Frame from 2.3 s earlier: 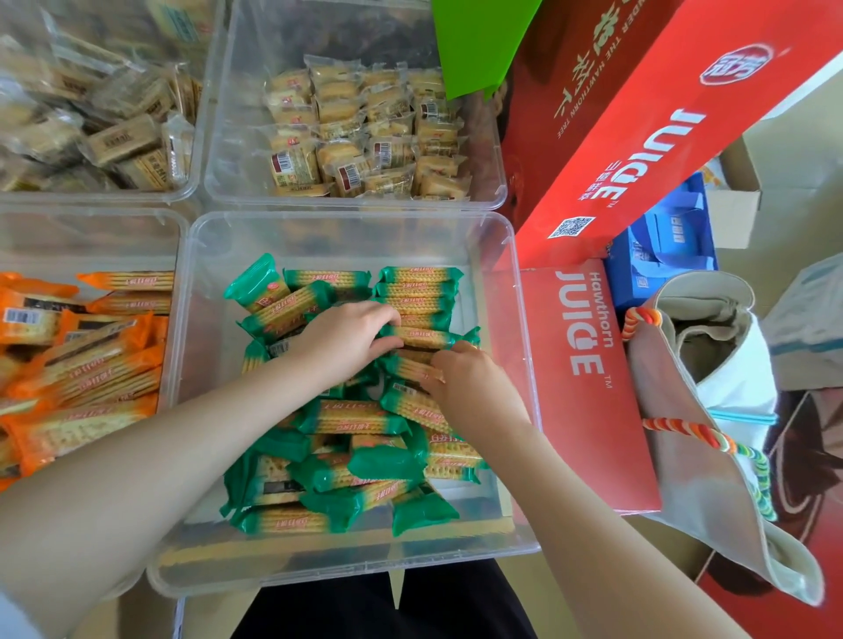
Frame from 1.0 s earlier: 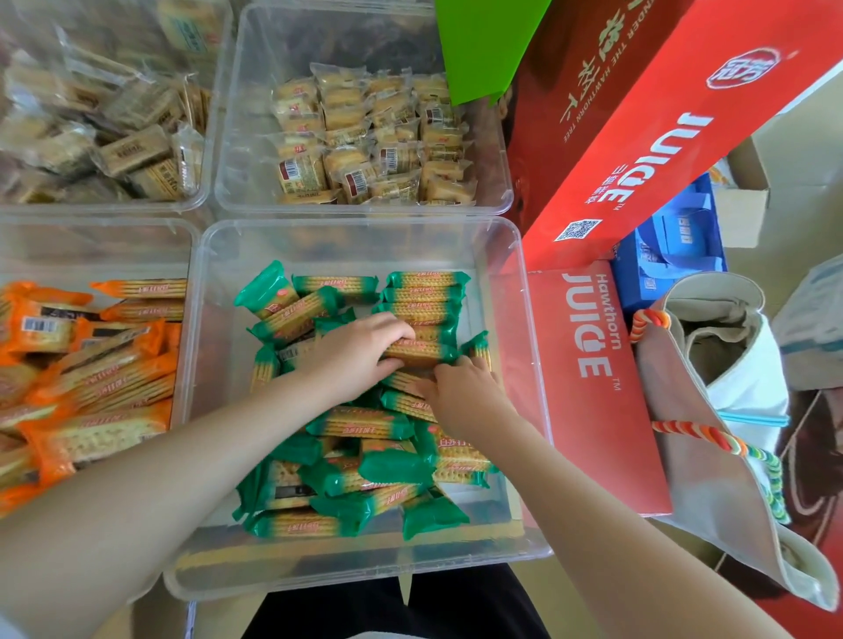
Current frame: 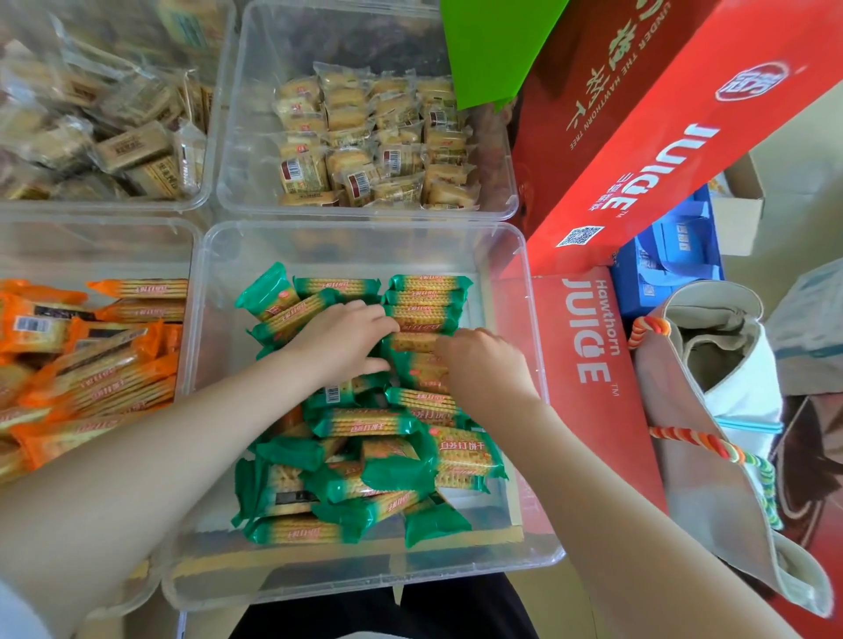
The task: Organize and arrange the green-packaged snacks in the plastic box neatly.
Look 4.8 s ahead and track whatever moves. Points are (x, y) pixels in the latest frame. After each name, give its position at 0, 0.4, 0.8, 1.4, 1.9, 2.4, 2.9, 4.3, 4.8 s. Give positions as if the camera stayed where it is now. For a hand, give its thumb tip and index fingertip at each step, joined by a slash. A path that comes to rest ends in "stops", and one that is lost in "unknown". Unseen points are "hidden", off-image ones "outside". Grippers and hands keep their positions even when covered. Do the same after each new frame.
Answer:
green cracker packet: (366, 423) (366, 423) (366, 423) (366, 423) (366, 423) (366, 423) (366, 423) (376, 434) (399, 406)
left hand: (398, 353)/(406, 307) (367, 358)/(403, 313) (395, 382)/(414, 321) (361, 390)/(376, 341) (411, 379)/(423, 348) (401, 377)/(389, 350) (399, 379)/(385, 356) (352, 429)/(366, 398) (376, 405)/(388, 381)
right hand: (459, 361)/(445, 348) (434, 370)/(422, 339) (429, 379)/(425, 335) (426, 359)/(429, 311) (448, 402)/(448, 385) (443, 397)/(444, 394) (436, 421)/(440, 403) (449, 398)/(442, 381) (450, 361)/(462, 393)

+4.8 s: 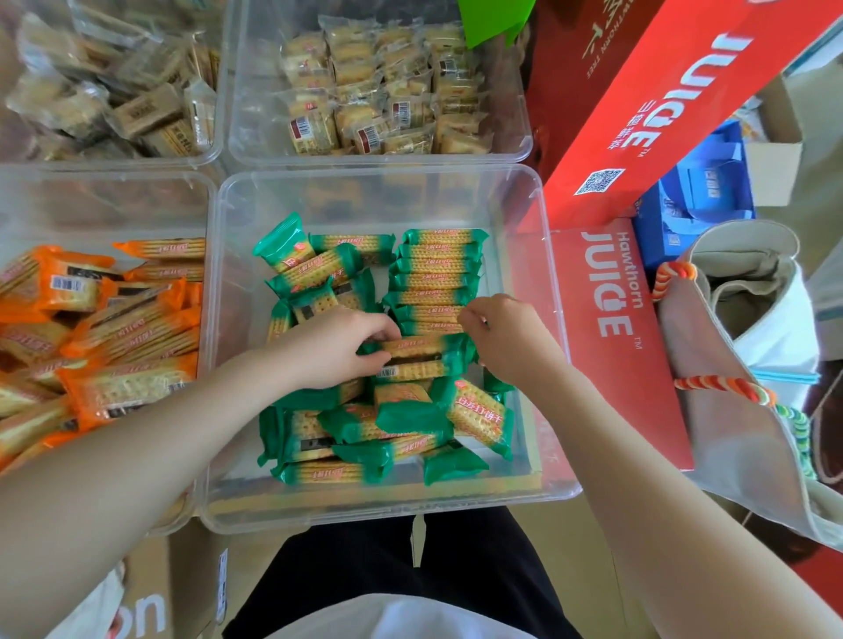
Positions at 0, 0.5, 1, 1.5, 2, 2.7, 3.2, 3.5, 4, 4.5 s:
green cracker packet: (415, 347) (428, 331) (410, 325) (394, 344) (396, 359) (442, 357) stops
green cracker packet: (477, 415) (477, 415) (477, 415) (462, 410) (479, 362) (460, 277) (440, 242) (451, 231) hidden hidden
green cracker packet: (404, 401) (404, 401) (404, 401) (404, 401) (404, 401) (415, 401) (392, 324) (397, 257) (439, 246) (419, 231)
left hand: (393, 353)/(405, 332) (410, 349)/(423, 322) (395, 338)/(395, 307) (375, 346)/(385, 324) (380, 363)/(392, 334) (410, 416)/(415, 366) (384, 287)/(387, 306) (408, 236)/(400, 222) (438, 260)/(461, 225) (408, 243)/(407, 223)
right hand: (466, 309)/(478, 339) (455, 341)/(459, 308) (464, 370)/(473, 357) (446, 400)/(456, 364) (469, 339)/(483, 327) (472, 253)/(484, 233) (450, 245)/(478, 215) (471, 227)/(490, 198) (453, 216)/(434, 230) (434, 238)/(442, 232)

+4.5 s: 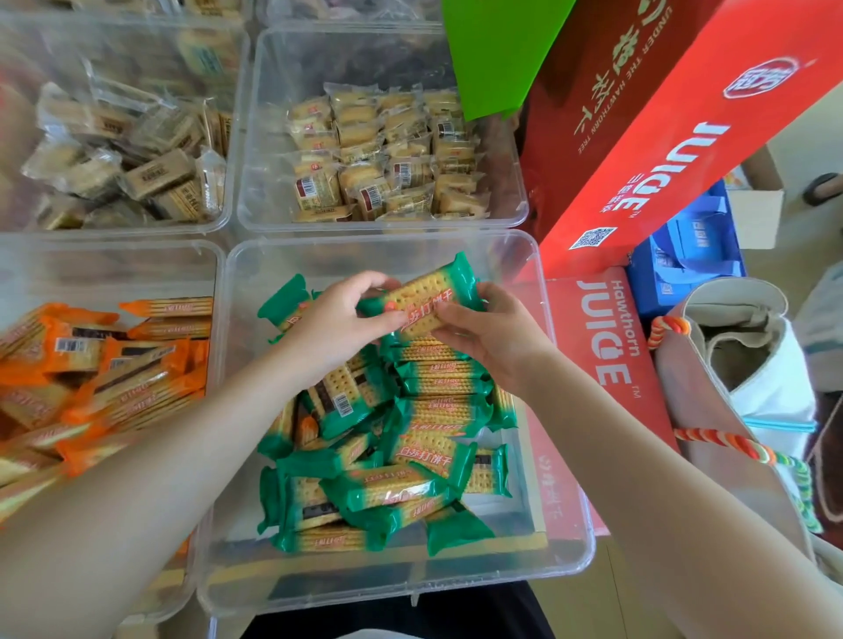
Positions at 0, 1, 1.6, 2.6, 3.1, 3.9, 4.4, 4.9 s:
green cracker packet: (445, 415) (445, 415) (445, 415) (429, 398) (398, 344) (411, 331) (432, 302) (431, 303)
green cracker packet: hidden (432, 272) (429, 274) (444, 282) (444, 282) (437, 280) (435, 292) (435, 292)
green cracker packet: (421, 300) (432, 288) (430, 298) (440, 289) stops
green cracker packet: (429, 453) (429, 453) (429, 453) (429, 453) (429, 453) (429, 453) (429, 453) (424, 421)
left hand: (410, 307)/(409, 287) (410, 288)/(393, 260) (421, 322)/(398, 284) (408, 397)/(406, 379) (371, 340)/(377, 319) (381, 326)/(392, 304) (407, 302)/(395, 272) (406, 301)/(387, 270)
right hand: (436, 302)/(443, 293) (497, 275)/(464, 260) (476, 292)/(460, 267) (447, 455)/(456, 427) (478, 344)/(460, 329) (471, 280)/(456, 280) (444, 368)/(449, 376) (447, 424)/(456, 412)

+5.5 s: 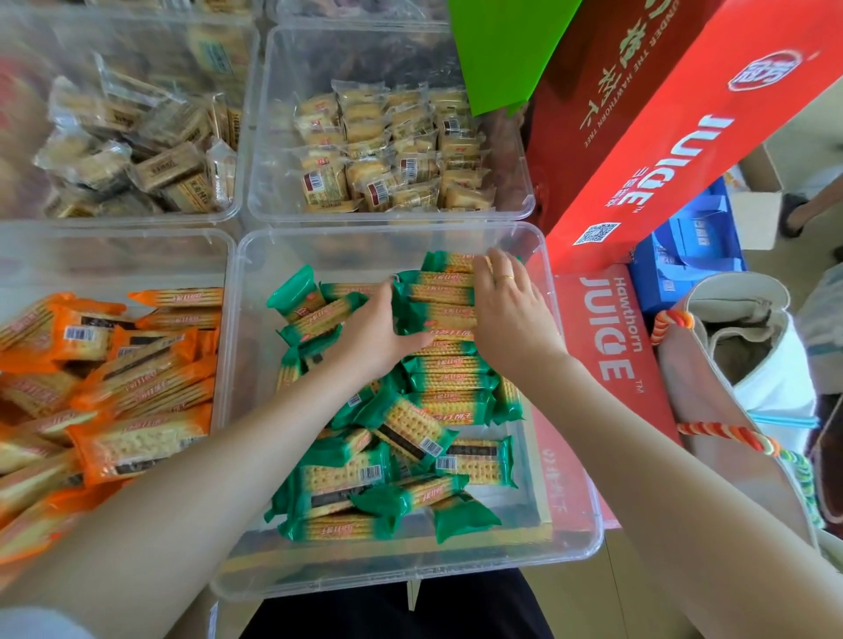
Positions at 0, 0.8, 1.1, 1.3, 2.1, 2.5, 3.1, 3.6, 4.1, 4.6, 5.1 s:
green cracker packet: (408, 424) (408, 424) (399, 426) (394, 402) (449, 363) (444, 338) (439, 338) (458, 337) (442, 334) (453, 317) (453, 319)
left hand: (434, 331)/(395, 280) (442, 319)/(398, 257) (433, 323)/(396, 260) (431, 324)/(396, 261) (438, 355)/(416, 340) (419, 338)/(403, 326) (444, 432)/(403, 378) (424, 420)/(430, 372) (426, 399)/(425, 361) (413, 383)/(438, 366) (413, 425)/(421, 383)
right hand: (486, 312)/(478, 258) (433, 396)/(437, 384) (395, 427)/(400, 390) (410, 411)/(418, 384) (460, 369)/(454, 332) (469, 343)/(468, 313) (474, 357)/(457, 334) (500, 332)/(490, 315) (477, 353)/(472, 329) (475, 341)/(487, 302) (466, 353)/(482, 292)

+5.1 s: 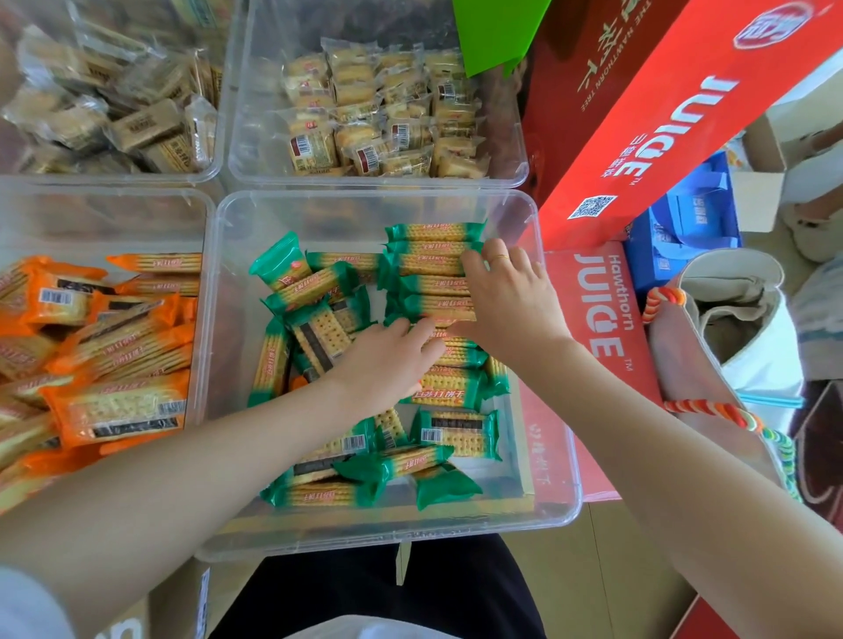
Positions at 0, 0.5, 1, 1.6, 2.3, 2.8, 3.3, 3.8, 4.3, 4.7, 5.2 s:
green cracker packet: (437, 285) (442, 304) (442, 304) (442, 304) (442, 304) (442, 304) (442, 304) (442, 304) hidden hidden hidden
green cracker packet: (456, 433) (440, 429) (428, 413) (440, 427) (429, 402) (443, 400) hidden hidden hidden hidden hidden
green cracker packet: (411, 461) (411, 461) (411, 461) (411, 461) (411, 461) (416, 461) (443, 408) (467, 377) (520, 364) (495, 407) (442, 435)
green cracker packet: (444, 485) (444, 485) (444, 485) (444, 485) (444, 485) (444, 485) (444, 485) (444, 485) (438, 462) (412, 419) (382, 391)
left hand: (399, 397)/(408, 355) (424, 368)/(429, 331) (416, 371)/(419, 328) (417, 371)/(420, 327) (412, 370)/(415, 339) (409, 391)/(417, 340) (419, 357)/(424, 364) (437, 378)/(415, 400) (384, 448)/(429, 438) (391, 388)/(435, 356) (341, 402)/(375, 356)
right hand: (453, 324)/(471, 263) (466, 421)/(455, 407) (438, 425)/(442, 391) (440, 418)/(456, 427) (456, 388)/(438, 369) (399, 488)/(388, 444) (420, 454)/(441, 374) (427, 408)/(457, 358) (500, 329)/(498, 333) (470, 393)/(489, 405) (444, 422)/(438, 411)

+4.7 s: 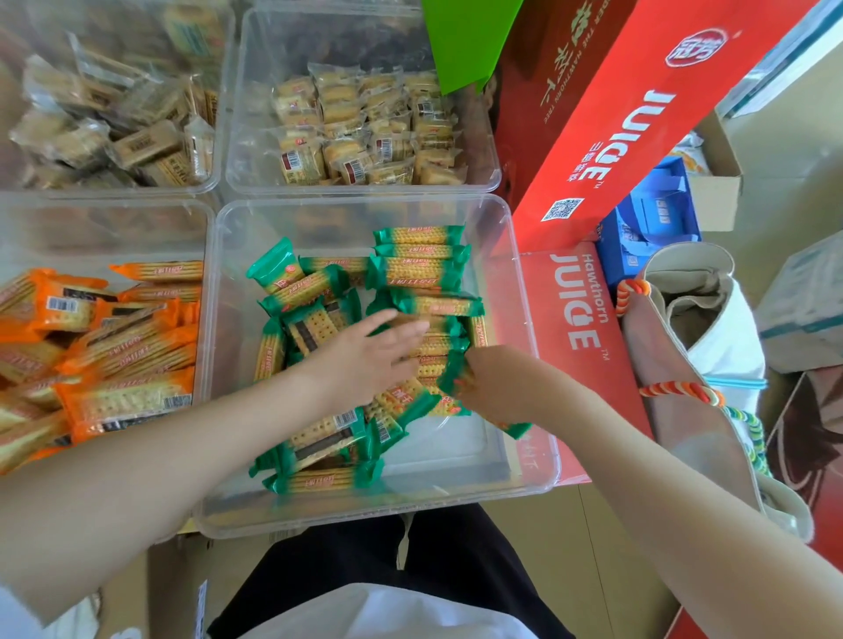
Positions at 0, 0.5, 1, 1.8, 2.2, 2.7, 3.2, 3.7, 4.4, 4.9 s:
green cracker packet: (479, 391) (433, 424) (461, 414) hidden hidden hidden hidden hidden hidden hidden
green cracker packet: (403, 399) (374, 374) (387, 427) (416, 427) (441, 433) (445, 427) (428, 415) (429, 418) (429, 418) hidden
green cracker packet: (479, 332) (479, 332) (479, 332) (479, 332) (479, 332) (479, 332) (479, 332) (475, 337) (481, 427) (442, 423)
left hand: (383, 381)/(423, 350) (336, 394)/(367, 350) (377, 455)/(402, 389) (379, 413)/(407, 379) (411, 435)/(393, 428) (400, 444)/(409, 421) (417, 421)/(412, 376) (418, 432)/(412, 347) (416, 414)/(423, 338) (429, 415)/(443, 338)
right hand: (456, 379)/(474, 389) (434, 412)/(428, 403) (459, 404)/(461, 397) (436, 366)/(454, 372) (437, 401)/(429, 353) (463, 367)/(454, 368) (476, 398)/(459, 379) (467, 366)/(462, 325) (471, 385)/(466, 363) (451, 418)/(411, 411)

